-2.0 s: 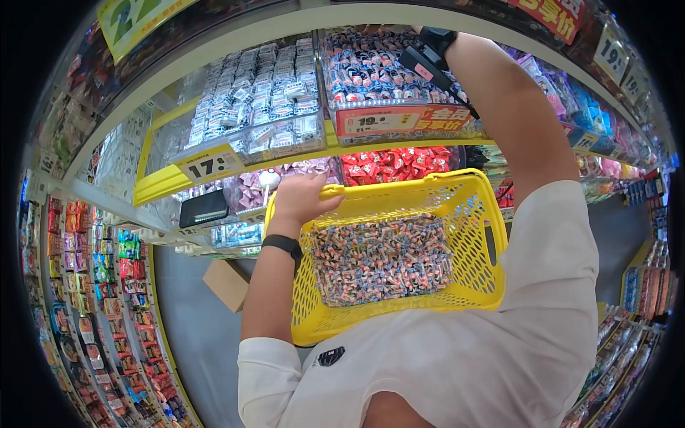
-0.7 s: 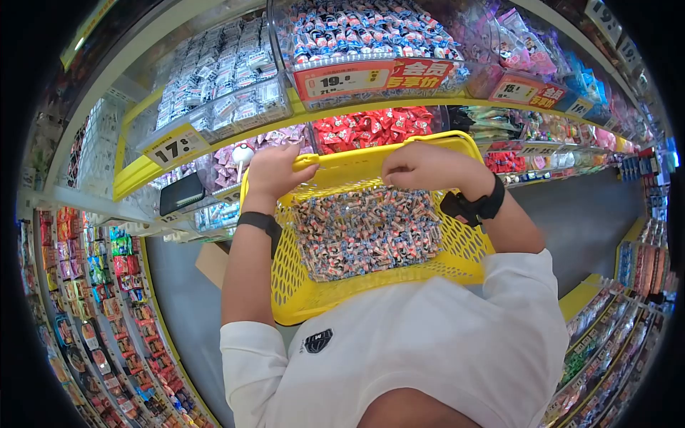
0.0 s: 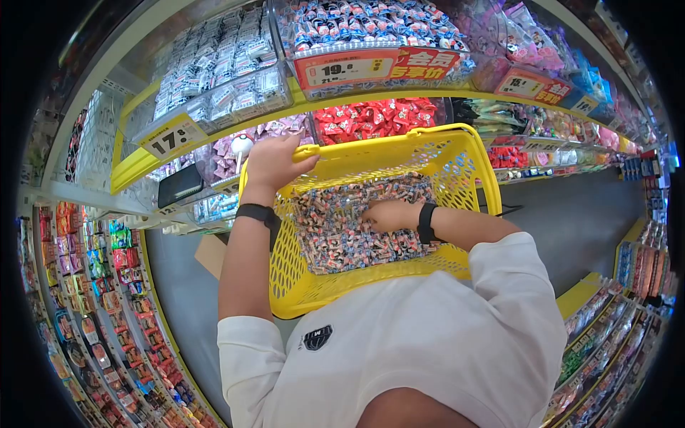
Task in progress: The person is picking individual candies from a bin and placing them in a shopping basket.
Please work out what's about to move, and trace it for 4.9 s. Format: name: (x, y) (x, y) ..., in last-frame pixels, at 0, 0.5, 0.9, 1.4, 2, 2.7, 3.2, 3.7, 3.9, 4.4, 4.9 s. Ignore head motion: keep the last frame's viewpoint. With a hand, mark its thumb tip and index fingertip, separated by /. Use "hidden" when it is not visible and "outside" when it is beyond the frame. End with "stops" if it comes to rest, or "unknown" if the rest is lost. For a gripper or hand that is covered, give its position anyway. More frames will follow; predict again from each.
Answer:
small blue and pink wrapped candy: hidden (360, 203) (353, 173) (391, 55) outside hidden hidden hidden hidden hidden hidden
right hand: (373, 224)/(364, 218) (366, 207)/(362, 206) (354, 183)/(347, 178) (390, 48)/(372, 45) outside outside outside outside outside (408, 19)/(425, 20) (387, 172)/(391, 169)

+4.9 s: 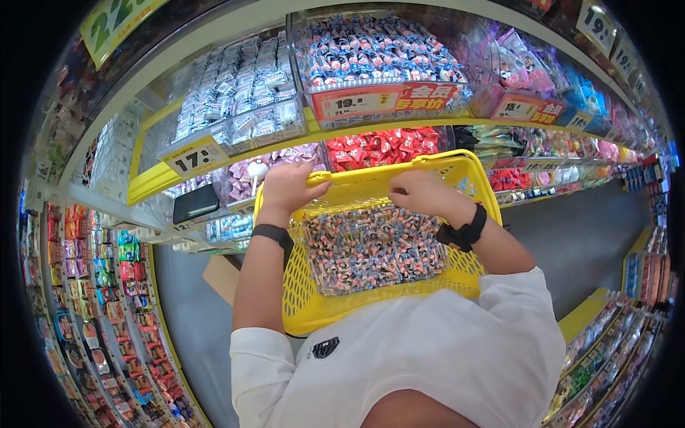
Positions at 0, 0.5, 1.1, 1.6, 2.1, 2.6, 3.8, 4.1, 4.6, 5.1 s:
small blue and pink wrapped candy: hidden hidden hidden hidden hidden (384, 230) (362, 222) (362, 201) (381, 71) hidden
right hand: (394, 197)/(397, 194) (408, 225)/(401, 217) (417, 231)/(416, 231) (407, 232)/(407, 229) (391, 228)/(392, 230) (388, 234)/(380, 231) (367, 226)/(363, 225) (362, 207)/(355, 204) (376, 80)/(366, 72) (373, 5)/(377, 10)

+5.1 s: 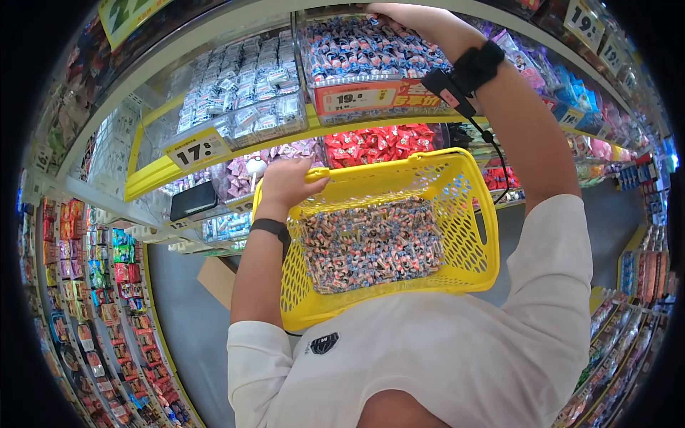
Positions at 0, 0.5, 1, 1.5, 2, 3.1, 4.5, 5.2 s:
right hand: (373, 7)/(376, 12) outside/(359, 3) (345, 2)/(350, 4) (371, 2)/(374, 5) (389, 34)/(391, 37) (377, 118)/(364, 84) (354, 196)/(353, 191) (375, 266)/(368, 259)

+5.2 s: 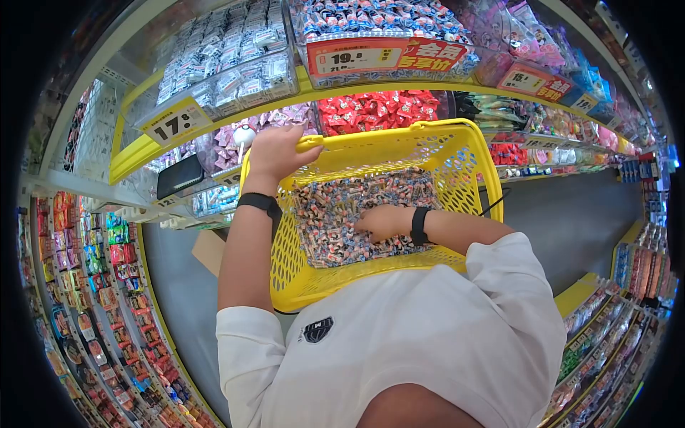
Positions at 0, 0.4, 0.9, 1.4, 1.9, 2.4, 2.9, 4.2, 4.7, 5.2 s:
small blue and pink wrapped candy: hidden (369, 237) (359, 213) (363, 166) (407, 24) outside hidden hidden hidden hidden
right hand: (372, 240)/(365, 232) (378, 240)/(371, 237) (361, 222)/(359, 214) (365, 173)/(359, 160) (407, 10)/(397, 9) outside outside outside outside/(405, 0) (381, 166)/(386, 164)

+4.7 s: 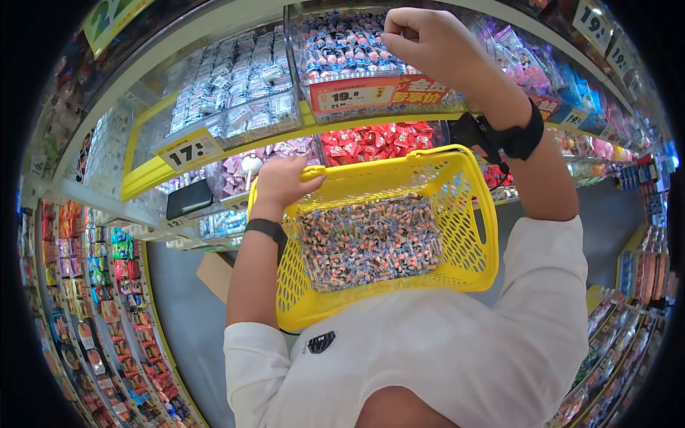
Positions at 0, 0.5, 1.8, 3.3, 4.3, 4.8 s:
small blue and pink wrapped candy: hidden hidden (385, 242) (409, 112) hidden hidden
right hand: (385, 39)/(396, 39) (379, 194)/(384, 192) (392, 249)/(387, 242) (399, 114)/(392, 107) (361, 3)/(363, 4) (351, 1)/(354, 1)

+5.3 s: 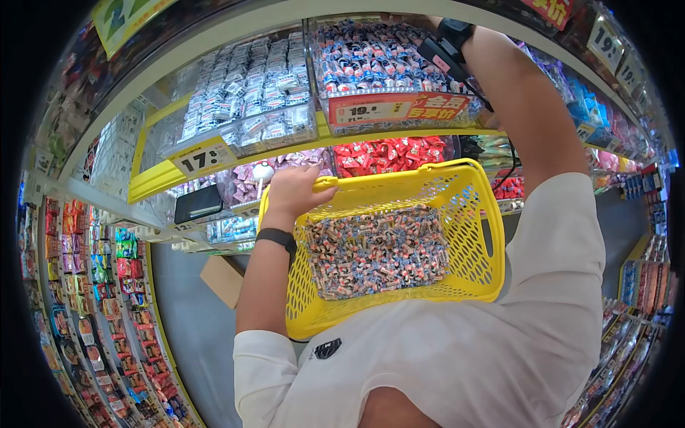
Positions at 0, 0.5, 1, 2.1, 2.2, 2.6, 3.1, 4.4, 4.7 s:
small blue and pink wrapped candy: hidden hidden hidden hidden hidden hidden (395, 226) (429, 115) (421, 44)
right hand: (376, 12)/(378, 12) (415, 39)/(419, 41) (408, 183)/(411, 180) (414, 242)/(411, 238) (415, 242)/(412, 238) (410, 235)/(406, 234) (403, 234)/(400, 231) (433, 130)/(422, 117) (430, 52)/(418, 48)

